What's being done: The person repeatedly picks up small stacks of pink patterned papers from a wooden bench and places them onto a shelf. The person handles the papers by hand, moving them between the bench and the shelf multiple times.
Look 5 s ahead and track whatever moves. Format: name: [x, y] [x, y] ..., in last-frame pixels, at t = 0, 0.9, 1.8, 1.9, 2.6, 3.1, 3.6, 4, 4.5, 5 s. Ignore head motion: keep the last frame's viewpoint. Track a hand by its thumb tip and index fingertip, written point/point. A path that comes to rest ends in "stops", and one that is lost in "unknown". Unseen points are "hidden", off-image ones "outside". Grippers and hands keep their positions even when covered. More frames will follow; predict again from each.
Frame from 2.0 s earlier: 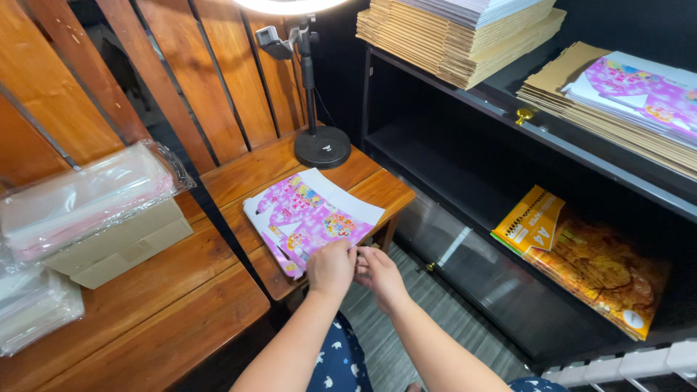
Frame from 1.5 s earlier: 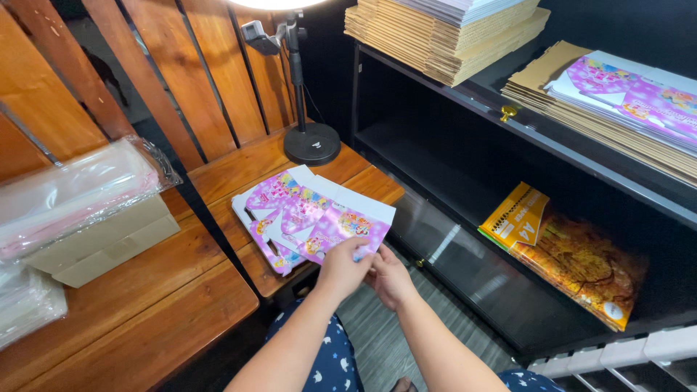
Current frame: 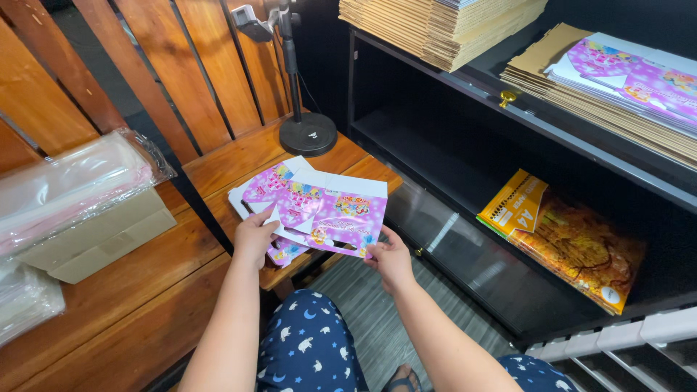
pink patterned flat paper box: [330, 212] [403, 177] [684, 84] [696, 77] [675, 76] [678, 77] [693, 57] [670, 74] [673, 74] [678, 73]
left hand: [280, 223]/[273, 212] [328, 205]/[319, 182] [553, 90]/[546, 63] [567, 78]/[562, 51] [582, 76]/[567, 53] [588, 68]/[583, 49] [607, 40]/[610, 15] [574, 70]/[571, 54] [559, 76]/[572, 60] [557, 74]/[568, 64]
right hand: [368, 245]/[380, 226] [470, 219]/[483, 185] outside outside outside outside outside outside outside outside

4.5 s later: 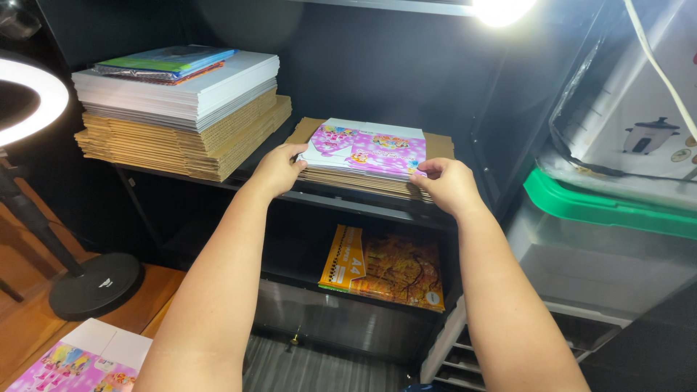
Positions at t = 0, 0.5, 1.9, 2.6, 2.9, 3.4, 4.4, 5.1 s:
pink patterned flat paper box: [364, 148] [364, 148] [297, 174] stops
pink patterned flat paper box: [89, 365] [89, 365] [89, 365] [89, 365] [89, 365] [89, 365] outside [165, 378]
left hand: [303, 164]/[308, 149] [299, 164]/[304, 154] [182, 341]/[174, 329] outside outside outside outside outside
right hand: [413, 179]/[421, 171] [416, 178]/[418, 172] [368, 213]/[370, 209] outside outside outside [180, 379]/outside [214, 391]/[220, 366]

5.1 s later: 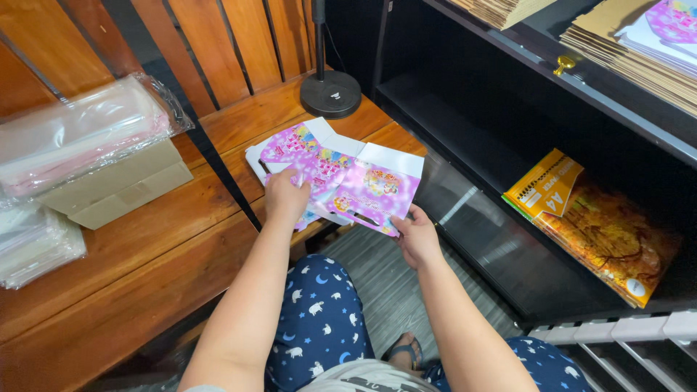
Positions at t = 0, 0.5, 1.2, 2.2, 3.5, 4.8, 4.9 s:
pink patterned flat paper box: [357, 187] [346, 190] [346, 187] [584, 86] outside outside outside
left hand: [307, 184]/[296, 173] [293, 191]/[285, 182] [291, 198]/[284, 186] [455, 102]/[452, 72] [663, 25]/[649, 7] [619, 25]/[639, 15] [620, 26]/[639, 16]
right hand: [389, 217]/[397, 203] [388, 211]/[392, 198] [389, 217]/[400, 203] [671, 185]/outside outside outside outside

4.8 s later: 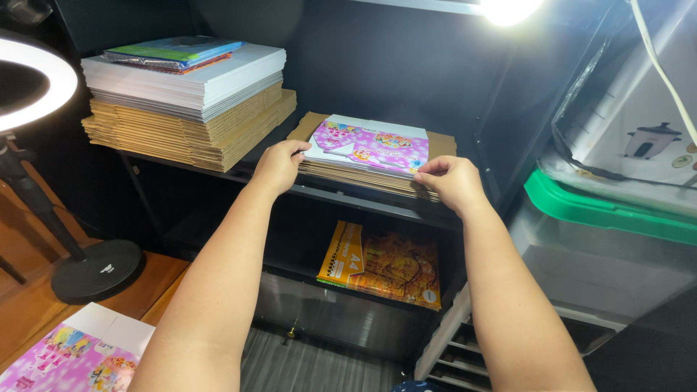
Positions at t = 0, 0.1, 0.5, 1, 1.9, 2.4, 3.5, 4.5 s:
left hand: [299, 157]/[308, 148] [300, 157]/[308, 148] [301, 157]/[307, 148] [296, 161]/[289, 141] outside outside outside outside
right hand: [416, 178]/[421, 171] [416, 179]/[420, 173] [416, 179]/[420, 172] [418, 174]/[427, 163] [206, 324]/[203, 315] outside outside outside/[130, 390]

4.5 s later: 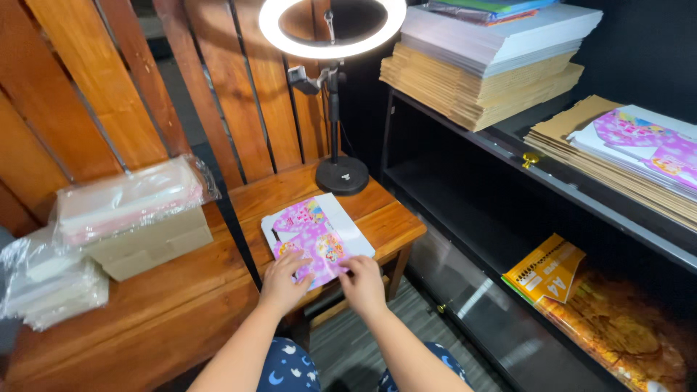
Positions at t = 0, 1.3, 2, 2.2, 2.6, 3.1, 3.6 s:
pink patterned flat paper box: [317, 237] [323, 246] [350, 249] stops
left hand: [312, 276]/[312, 262] [352, 282]/[350, 282] [312, 261]/[302, 250] [314, 260]/[304, 252] [305, 248]/[298, 243] [299, 257]/[292, 247] [299, 259]/[291, 247]
right hand: [339, 273]/[339, 265] [356, 271]/[358, 281] [387, 273]/[399, 257] [385, 276]/[398, 257] [385, 274]/[396, 258] [389, 274]/[398, 261] [386, 273]/[397, 256]

